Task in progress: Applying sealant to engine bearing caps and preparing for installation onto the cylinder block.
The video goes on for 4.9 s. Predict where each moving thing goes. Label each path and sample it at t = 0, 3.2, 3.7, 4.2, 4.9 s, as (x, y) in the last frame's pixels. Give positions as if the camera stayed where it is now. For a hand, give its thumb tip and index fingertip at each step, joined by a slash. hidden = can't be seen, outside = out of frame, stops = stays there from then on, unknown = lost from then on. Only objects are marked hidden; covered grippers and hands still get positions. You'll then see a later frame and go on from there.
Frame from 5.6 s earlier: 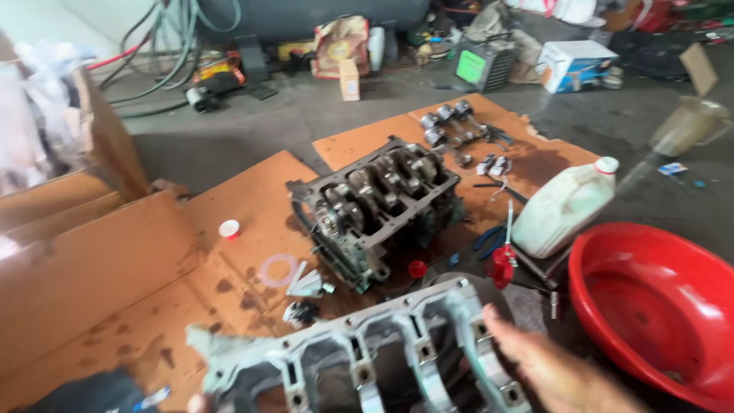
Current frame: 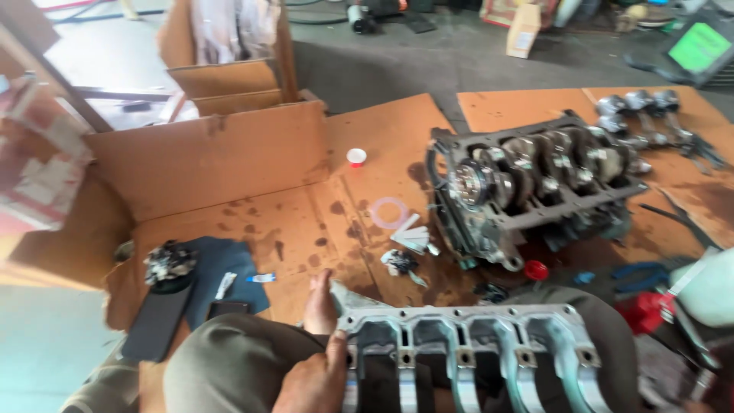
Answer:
aluminium bearing cap ladder frame: (464, 369) hidden hidden hidden (394, 338)

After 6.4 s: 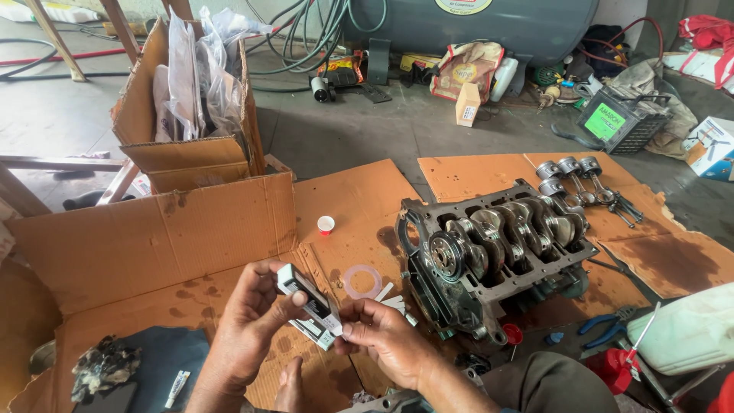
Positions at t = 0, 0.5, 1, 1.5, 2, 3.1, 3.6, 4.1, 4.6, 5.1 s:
black and white sealant carton: (305, 294) (268, 311) (292, 337) stops
black sealant tube: (321, 315) (364, 316) (319, 314) (287, 310) (320, 315) (315, 310) (327, 312) (323, 322) (338, 309) (324, 300)
small white tube cap: hidden (349, 298) (303, 288) (281, 275) (312, 287) hidden (306, 303) (306, 301) (290, 286) (286, 284)
left hand: (299, 296)/(292, 274) (267, 302)/(237, 276) (300, 300)/(310, 298) (285, 282)/(286, 282) (309, 296)/(313, 287) (303, 293)/(302, 313) (306, 302)/(309, 301) (306, 299)/(308, 306) (284, 287)/(285, 281) (277, 285)/(280, 284)
right hand: (348, 322)/(340, 315) (371, 334)/(363, 335) (343, 332)/(340, 319) (644, 384)/(638, 364) (518, 368)/(511, 329) (319, 316)/(317, 299) (318, 322)/(326, 307) (317, 329)/(324, 308) (331, 320)/(322, 299) (316, 312)/(316, 292)

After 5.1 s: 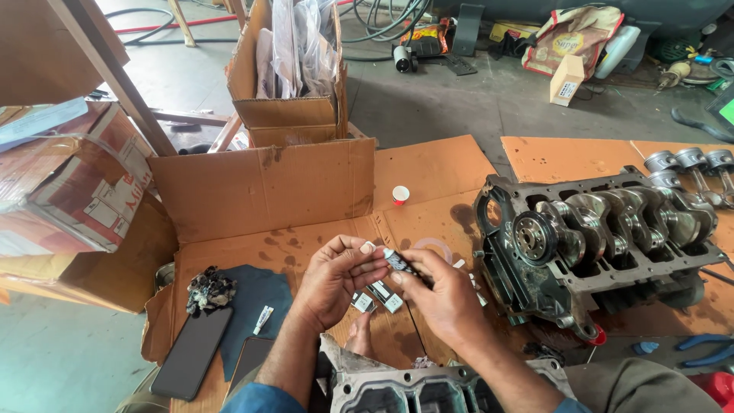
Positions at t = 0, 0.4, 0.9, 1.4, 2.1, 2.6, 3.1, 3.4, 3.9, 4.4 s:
black sealant tube: (405, 267) (393, 265) (390, 268) (439, 325) (431, 359) (381, 370) (403, 347) (443, 269) (342, 286) (337, 288)
small white tube cap: (369, 247) (370, 250) (374, 256) (340, 231) hidden hidden hidden hidden hidden hidden
small stained white rag: (449, 312) (449, 312) (449, 312) (449, 312) (449, 312) (449, 312) (449, 312) (449, 312) (449, 312) (453, 278)
left hand: (361, 246)/(363, 246) (360, 248)/(361, 247) (366, 254)/(367, 252) (338, 231)/(342, 226) (322, 294)/(331, 308) (325, 294)/(332, 309) (319, 296)/(326, 308) (317, 302)/(330, 290) (345, 270)/(356, 272) (340, 268)/(348, 282)
right hand: (396, 278)/(397, 259) (383, 273)/(387, 250) (392, 276)/(391, 257) (449, 337)/(444, 317) (442, 349)/(431, 346) (389, 364)/(384, 346) (418, 342)/(409, 328) (459, 276)/(458, 268) (403, 302)/(392, 290) (450, 280)/(440, 269)

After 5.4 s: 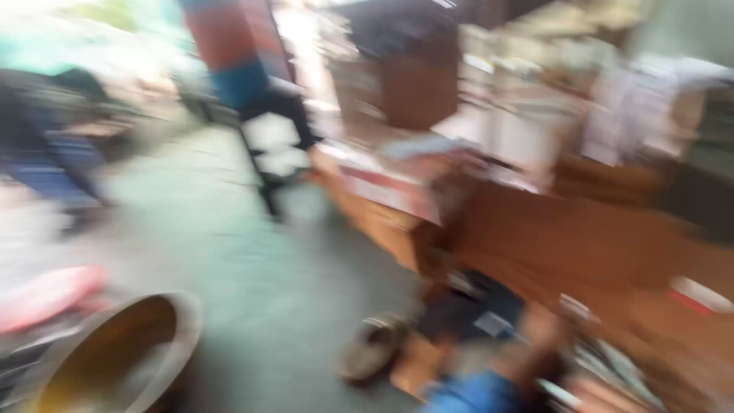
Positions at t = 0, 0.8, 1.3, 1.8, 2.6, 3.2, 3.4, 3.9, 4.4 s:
black sealant tube: hidden (449, 282) (447, 277) (448, 282) (443, 282) (452, 288) (453, 287) (454, 259) (544, 363)
small stained white rag: hidden (562, 344) outside outside outside outside outside hidden hidden
left hand: (551, 312)/(541, 305) (455, 265)/(455, 279) (454, 262)/(451, 273) (456, 263)/(456, 277) (449, 262)/(449, 275) (459, 270)/(457, 279) (459, 270)/(458, 280) (458, 249)/(461, 251) (576, 348)/(581, 328)
right hand: (521, 407)/(519, 397) (595, 338)/(562, 302) outside outside outside outside outside outside (594, 399)/(574, 358)

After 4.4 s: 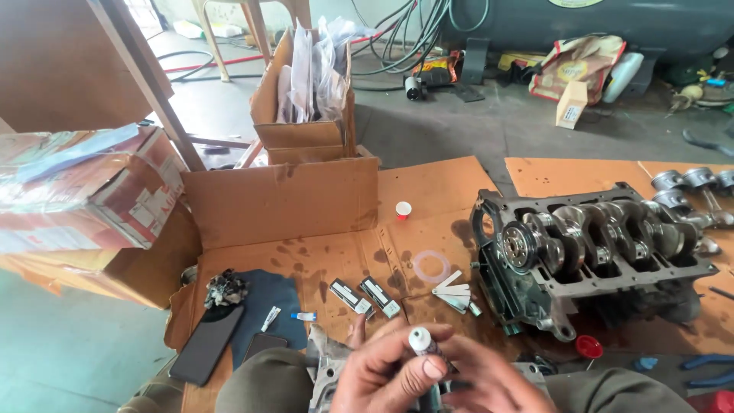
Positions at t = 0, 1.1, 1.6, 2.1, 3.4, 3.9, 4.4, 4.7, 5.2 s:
black sealant tube: (427, 369) (377, 360) (364, 365) (358, 373) (350, 365) (359, 351) (365, 350) (369, 351) (363, 368)
left hand: (435, 360)/(439, 333) (333, 291)/(341, 292) (314, 291)/(319, 284) (327, 290)/(328, 295) (330, 290)/(332, 297) stops
right hand: (482, 383)/(462, 344) (385, 354)/(383, 340) (366, 364)/(366, 344) (361, 375)/(360, 354) (349, 370)/(352, 348) (359, 357)/(361, 336) (364, 355)/(368, 335) (370, 357)/(372, 338) (362, 376)/(366, 352)

